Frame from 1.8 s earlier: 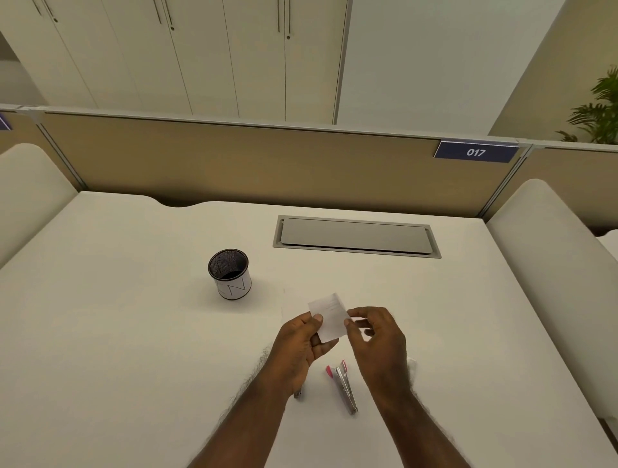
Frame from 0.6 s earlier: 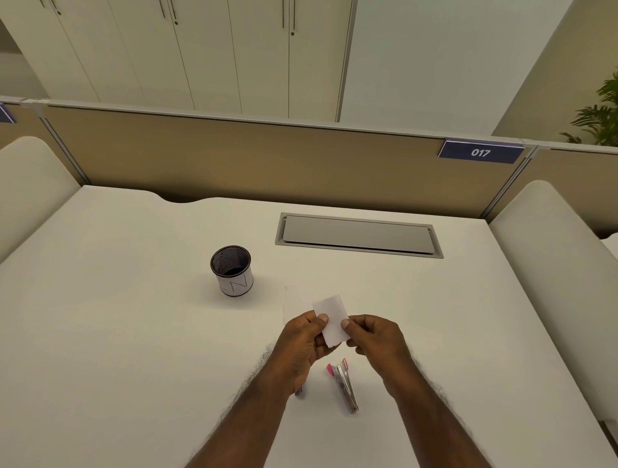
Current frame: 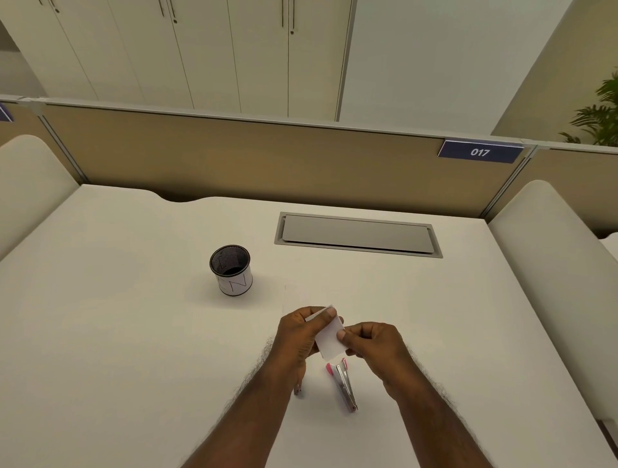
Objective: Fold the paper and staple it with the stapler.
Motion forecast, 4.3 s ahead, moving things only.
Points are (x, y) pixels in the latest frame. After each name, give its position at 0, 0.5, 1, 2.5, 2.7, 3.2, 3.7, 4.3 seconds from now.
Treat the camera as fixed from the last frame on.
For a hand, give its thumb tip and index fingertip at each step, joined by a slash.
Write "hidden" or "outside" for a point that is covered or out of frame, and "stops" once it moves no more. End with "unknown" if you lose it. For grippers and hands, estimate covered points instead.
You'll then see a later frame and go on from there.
folded white paper: (329, 335) (334, 329) (323, 319) (333, 327) (336, 331) (339, 334) (322, 328) (316, 300)
pink-tipped stapler: (343, 385) (343, 385) (339, 376) (348, 336) (345, 336) (345, 338) (365, 356) (343, 372)
left hand: (335, 310)/(334, 313) (328, 325)/(333, 322) (311, 322)/(318, 311) (321, 320)/(326, 310) (325, 323)/(332, 313) (327, 328)/(334, 320) (309, 328)/(317, 323) (311, 310)/(309, 302)
right hand: (339, 332)/(339, 337) (349, 329)/(346, 333) (332, 381)/(347, 351) (341, 333)/(341, 327) (338, 332)/(340, 332) (338, 334)/(344, 341) (345, 342)/(350, 342) (332, 382)/(351, 374)

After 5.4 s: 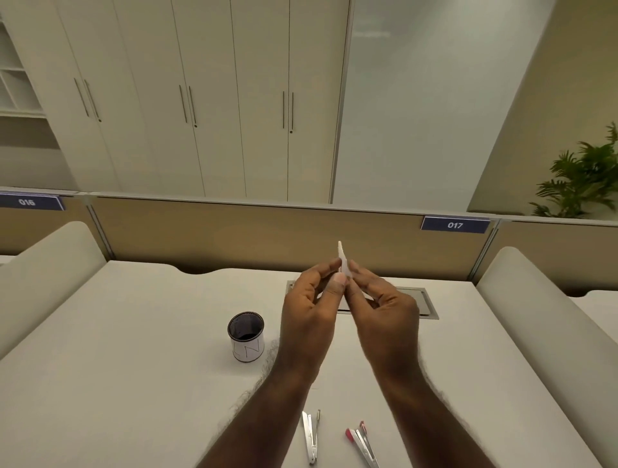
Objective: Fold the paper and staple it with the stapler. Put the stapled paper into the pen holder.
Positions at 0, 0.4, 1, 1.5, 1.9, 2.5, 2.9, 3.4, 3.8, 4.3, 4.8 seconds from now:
folded white paper: (343, 261) (334, 262) (341, 275) (337, 274) (334, 275) (312, 336) (299, 354) (256, 325) (240, 330) hidden hidden
left hand: (339, 275)/(344, 260) (323, 258)/(335, 256) (336, 268)/(337, 264) (325, 270)/(312, 261) (326, 280)/(334, 267) (304, 324)/(310, 320) (269, 367)/(270, 351) (262, 404)/(252, 376) (258, 398)/(248, 377) (256, 400)/(248, 381) (289, 447)/(294, 416)
right hand: (343, 282)/(347, 261) (352, 263)/(363, 244) (349, 268)/(345, 265) (351, 274)/(345, 273) (332, 293)/(330, 273) (327, 334)/(323, 327) (317, 354)/(310, 350) (269, 321)/(269, 320) (248, 321)/(249, 322) (261, 330)/(261, 328) (309, 441)/(319, 411)

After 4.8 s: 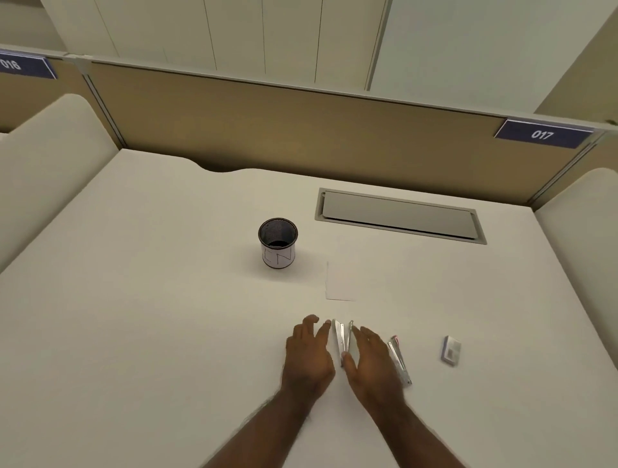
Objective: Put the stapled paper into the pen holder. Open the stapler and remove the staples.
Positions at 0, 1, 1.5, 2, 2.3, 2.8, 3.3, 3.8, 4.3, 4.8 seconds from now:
silver and purple stapler: (343, 343) (349, 349) (351, 348) (349, 350) (348, 345) (347, 322) (354, 349) (353, 350) (354, 355) (355, 356)
left hand: (325, 354)/(330, 327) (343, 330)/(349, 328) (349, 329)/(353, 331) (345, 329)/(350, 335) (330, 321)/(336, 323) (311, 327)/(312, 318) (353, 320)/(364, 316) stops
right hand: (345, 350)/(355, 325) (349, 336)/(352, 334) (349, 334)/(354, 338) (346, 335)/(349, 340) (356, 326)/(355, 326) (372, 307)/(377, 294) (359, 316)/(364, 284) (358, 318)/(353, 300) (358, 328)/(350, 315) (359, 335)/(360, 333)

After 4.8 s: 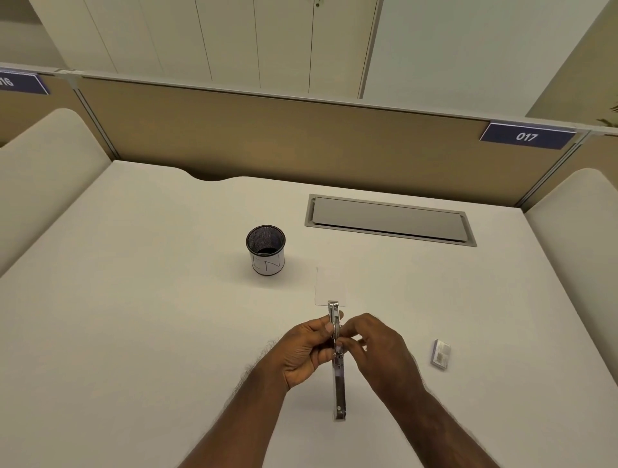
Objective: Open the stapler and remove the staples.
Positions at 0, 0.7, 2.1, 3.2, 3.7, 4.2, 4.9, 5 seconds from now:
silver and purple stapler: (338, 360) (332, 353) (339, 361) (339, 372) (326, 375) (331, 380) (324, 376) (326, 375)
strip of staples: hidden hidden hidden hidden (348, 337) (368, 356) stops
left hand: (333, 327)/(345, 319) (329, 319)/(339, 311) (339, 326)/(353, 320) (341, 338)/(353, 336) (332, 345)/(344, 343) (332, 352)/(335, 348) (325, 342)/(328, 339) (323, 342)/(327, 342)
right hand: (340, 339)/(341, 337) (336, 352)/(339, 346) (343, 333)/(342, 333) (342, 335)/(343, 339) (350, 343)/(344, 342) (354, 357)/(346, 358) (350, 360)/(352, 359) (350, 358)/(352, 358)

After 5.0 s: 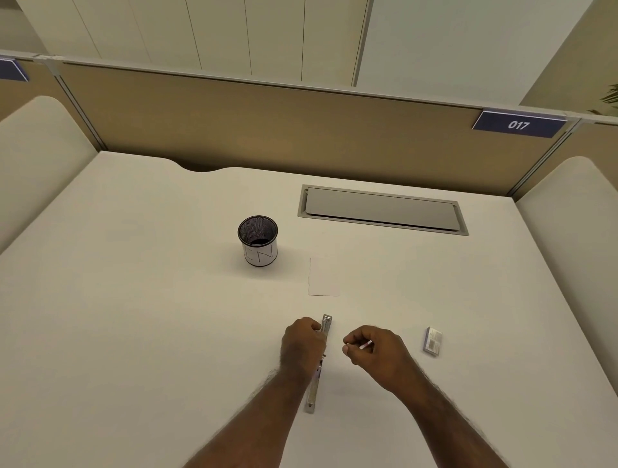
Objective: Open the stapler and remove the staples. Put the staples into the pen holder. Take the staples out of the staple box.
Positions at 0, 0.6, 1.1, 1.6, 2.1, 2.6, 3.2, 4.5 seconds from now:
strip of staples: (365, 344) (366, 342) (340, 316) (277, 254) hidden hidden hidden hidden
left hand: (317, 332)/(321, 331) (316, 329)/(319, 326) (299, 316)/(294, 294) (275, 316)/(264, 287) (275, 315)/(265, 290) (274, 318)/(266, 300) (299, 359)/(290, 346) (420, 356)/(417, 323)
right hand: (344, 346)/(345, 346) (346, 345)/(346, 342) (330, 319)/(330, 315) (276, 254)/(274, 252) (260, 237)/(258, 232) (283, 287)/(288, 265) (350, 380)/(364, 338) (428, 360)/(433, 338)

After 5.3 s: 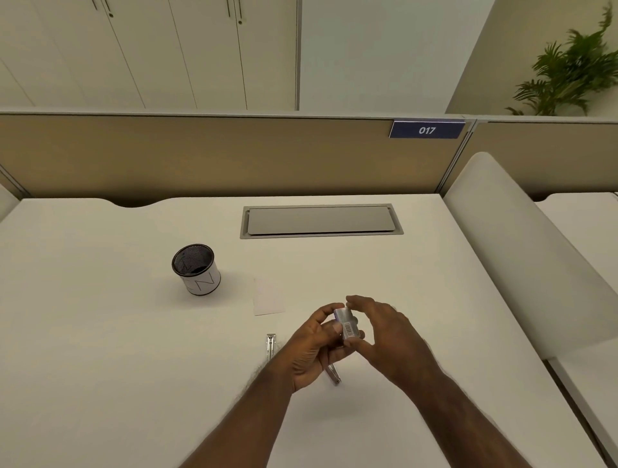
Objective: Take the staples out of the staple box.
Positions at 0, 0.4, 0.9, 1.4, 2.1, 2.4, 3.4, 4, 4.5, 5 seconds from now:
small staple box: (346, 324) (339, 319) (330, 314) (332, 323) (335, 324) (334, 319) stops
left hand: (347, 323)/(347, 308) (334, 312)/(336, 306) (325, 308)/(327, 300) (327, 314)/(325, 309) (334, 317)/(330, 314) (333, 313)/(331, 309) (329, 308)/(330, 304) stops
right hand: (348, 338)/(348, 298) (344, 337)/(343, 323) (347, 337)/(347, 334) (350, 333)/(347, 330) (355, 335)/(358, 345) (355, 338)/(357, 342) (350, 331)/(361, 338) (345, 332)/(358, 338) (359, 320)/(344, 312) (360, 329)/(340, 320)

